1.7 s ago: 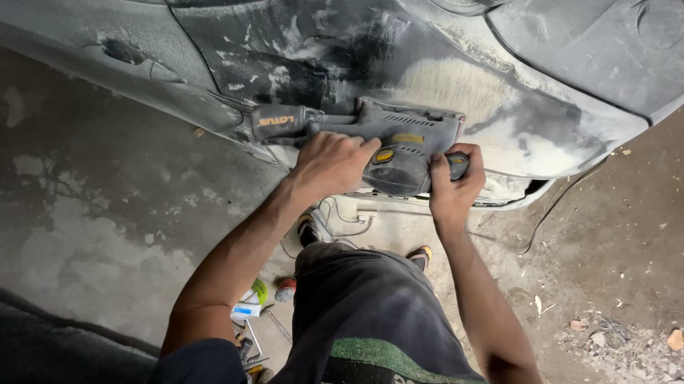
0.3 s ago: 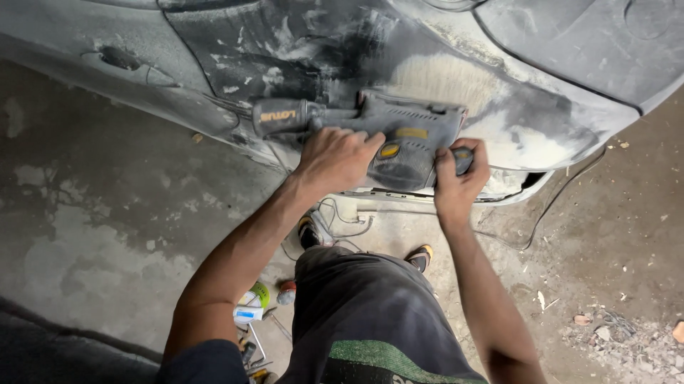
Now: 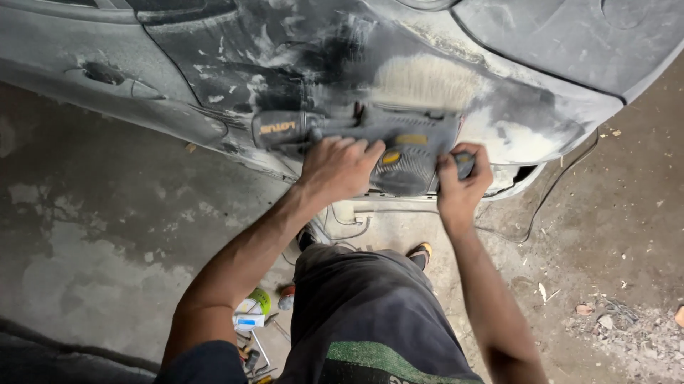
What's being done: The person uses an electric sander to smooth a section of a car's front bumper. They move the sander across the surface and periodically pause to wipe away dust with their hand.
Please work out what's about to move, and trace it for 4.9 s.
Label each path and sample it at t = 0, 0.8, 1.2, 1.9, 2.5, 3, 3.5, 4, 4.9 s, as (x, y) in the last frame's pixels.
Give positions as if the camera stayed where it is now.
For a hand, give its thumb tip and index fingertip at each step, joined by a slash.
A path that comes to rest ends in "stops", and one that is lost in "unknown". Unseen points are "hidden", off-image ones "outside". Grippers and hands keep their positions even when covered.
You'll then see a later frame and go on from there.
gray Lotus electric sander: (389, 145) (398, 105) (387, 112) (442, 117) (453, 102) (432, 135) (420, 127) (406, 65) (359, 70)
left hand: (363, 162)/(376, 147) (376, 122)/(382, 112) (366, 135)/(374, 118) (417, 139)/(428, 119) (427, 130)/(439, 104) (413, 156)/(419, 137) (399, 155)/(410, 128) (380, 98)/(392, 67) (341, 95)/(344, 72)
right hand: (445, 157)/(452, 154) (474, 107)/(478, 106) (455, 113)/(463, 106) (516, 110)/(522, 108) (534, 84)/(541, 79) (500, 131)/(509, 124) (491, 119)/(498, 113) (490, 43)/(499, 38) (434, 57)/(449, 51)

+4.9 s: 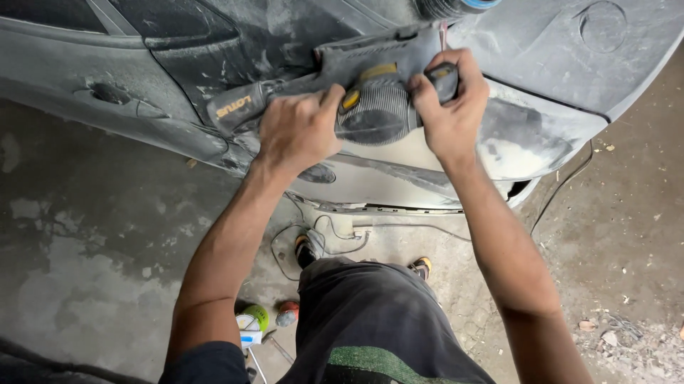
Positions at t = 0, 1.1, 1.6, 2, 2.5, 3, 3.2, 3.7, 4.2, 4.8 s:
gray Lotus electric sander: (351, 92) (360, 131) (345, 91) (349, 148) (380, 95) (390, 163) (406, 125) (413, 165) (437, 125) (467, 132)
left hand: (335, 115)/(337, 94) (342, 157)/(350, 136) (325, 115)/(331, 94) (329, 166)/(338, 153) (358, 110)/(365, 102) (367, 175)/(377, 165) (384, 146)/(390, 135) (393, 183)/(403, 169) (419, 157)/(428, 132) (449, 159)/(452, 143)
right hand: (420, 80)/(433, 75) (416, 130)/(429, 125) (411, 79)/(425, 74) (399, 152)/(411, 153) (453, 95)/(458, 93) (445, 168)/(451, 170) (472, 125)/(475, 125) (475, 161)/(480, 165) (510, 114)/(513, 114) (540, 115)/(540, 117)

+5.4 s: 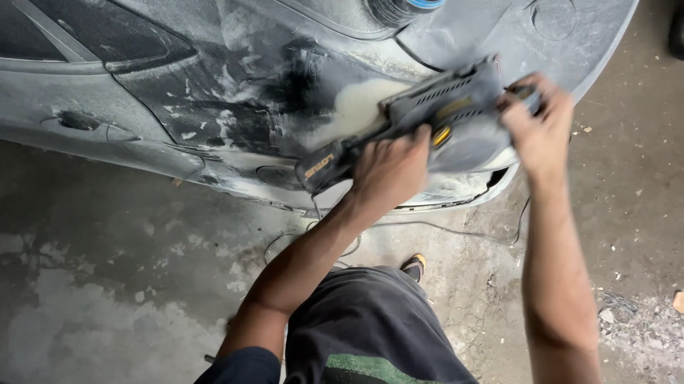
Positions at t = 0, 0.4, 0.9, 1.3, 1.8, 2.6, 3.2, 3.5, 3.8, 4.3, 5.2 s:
gray Lotus electric sander: (430, 127) (408, 131) (393, 147) (390, 145) (391, 120) (389, 141) (381, 141) (378, 109) (369, 133) (367, 141) (406, 118)
left hand: (415, 158)/(419, 140) (392, 163)/(396, 143) (379, 178)/(385, 152) (371, 173)/(380, 149) (371, 150)/(382, 126) (375, 172)/(381, 153) (366, 170)/(371, 145) (364, 148)/(369, 116) (355, 162)/(362, 138) (353, 170)/(358, 143) (386, 137)/(392, 127)
right hand: (500, 104)/(504, 103) (475, 109)/(476, 108) (456, 132)/(461, 130) (450, 132)/(455, 131) (460, 101)/(464, 104) (457, 126)/(460, 124) (441, 131)/(448, 131) (449, 83)/(453, 88) (434, 121)/(439, 122) (428, 130)/(432, 131) (482, 102)/(480, 104)

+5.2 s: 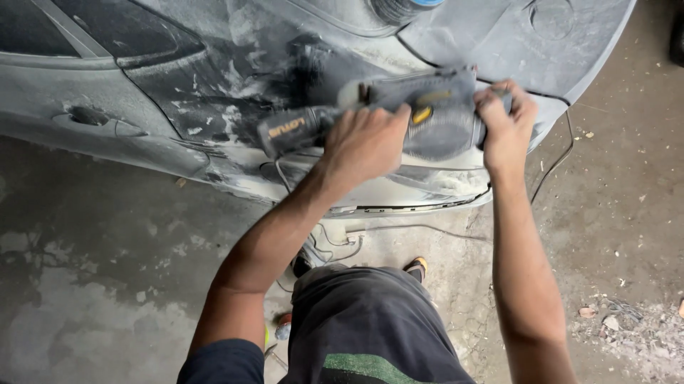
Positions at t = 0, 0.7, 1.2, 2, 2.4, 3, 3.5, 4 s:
gray Lotus electric sander: (408, 112) (432, 110) (419, 173) (414, 183) (412, 117) (399, 119) (352, 153) (365, 128)
left hand: (388, 130)/(395, 121) (416, 131)/(422, 115) (404, 191)/(407, 180) (398, 197)/(402, 190) (393, 142)/(400, 124) (384, 143)/(391, 125) (324, 197)/(319, 163) (359, 187)/(343, 138)
right hand: (482, 96)/(481, 98) (509, 95)/(502, 95) (480, 170)/(482, 170) (471, 186)/(472, 186) (484, 106)/(482, 107) (470, 97)/(469, 101) (362, 175)/(418, 139) (381, 154)/(396, 124)

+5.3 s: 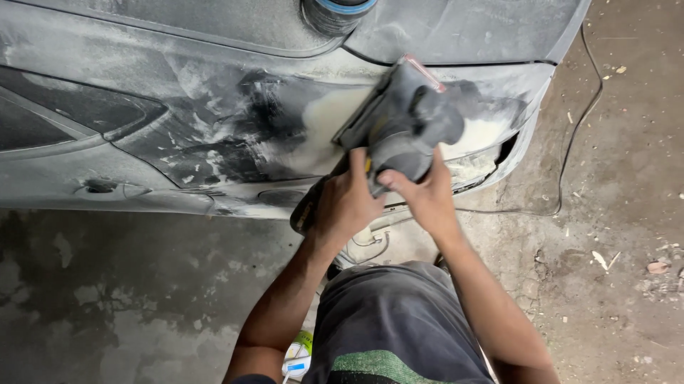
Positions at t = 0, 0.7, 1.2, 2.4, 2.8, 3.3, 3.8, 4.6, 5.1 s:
gray Lotus electric sander: (383, 137) (361, 121) (450, 134) (451, 134) (352, 118) (379, 134) (363, 131) (354, 167) (323, 150)
left hand: (384, 186)/(363, 143) (366, 170)/(337, 127) (445, 185)/(432, 149) (452, 187)/(439, 155) (358, 172)/(327, 136) (382, 180)/(358, 144) (367, 177)/(346, 142) (335, 203)/(337, 180) (318, 182)/(315, 154)
right hand: (380, 174)/(402, 142) (351, 157)/(373, 117) (464, 158)/(478, 138) (472, 159)/(481, 131) (342, 162)/(365, 114) (379, 179)/(399, 133) (363, 171)/(387, 127) (378, 206)/(397, 201) (361, 178)/(393, 122)

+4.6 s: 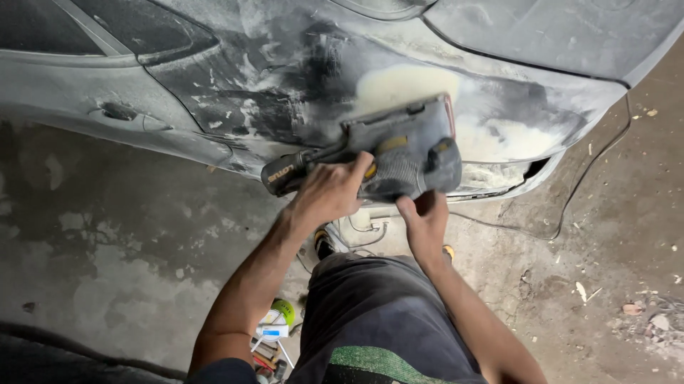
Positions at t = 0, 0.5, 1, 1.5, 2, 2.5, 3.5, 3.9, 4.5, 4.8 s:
gray Lotus electric sander: (378, 156) (361, 133) (385, 124) (390, 123) (389, 116) (390, 167) (375, 154) (378, 147) (365, 160) (361, 152)
left hand: (353, 190)/(360, 166) (346, 165)/(351, 135) (370, 145)/(378, 128) (372, 147)/(384, 124) (375, 138)/(385, 123) (370, 188)/(385, 166) (355, 176)/(374, 149) (352, 179)/(374, 146) (341, 184)/(359, 161) (348, 183)/(358, 153)
right hand: (395, 200)/(412, 199) (399, 171)/(443, 118) (451, 108)/(462, 114) (459, 101)/(470, 106) (457, 91)/(470, 96) (445, 158)/(455, 162) (431, 144)/(440, 151) (436, 130)/(446, 140) (419, 156)/(428, 161) (418, 145)/(426, 153)

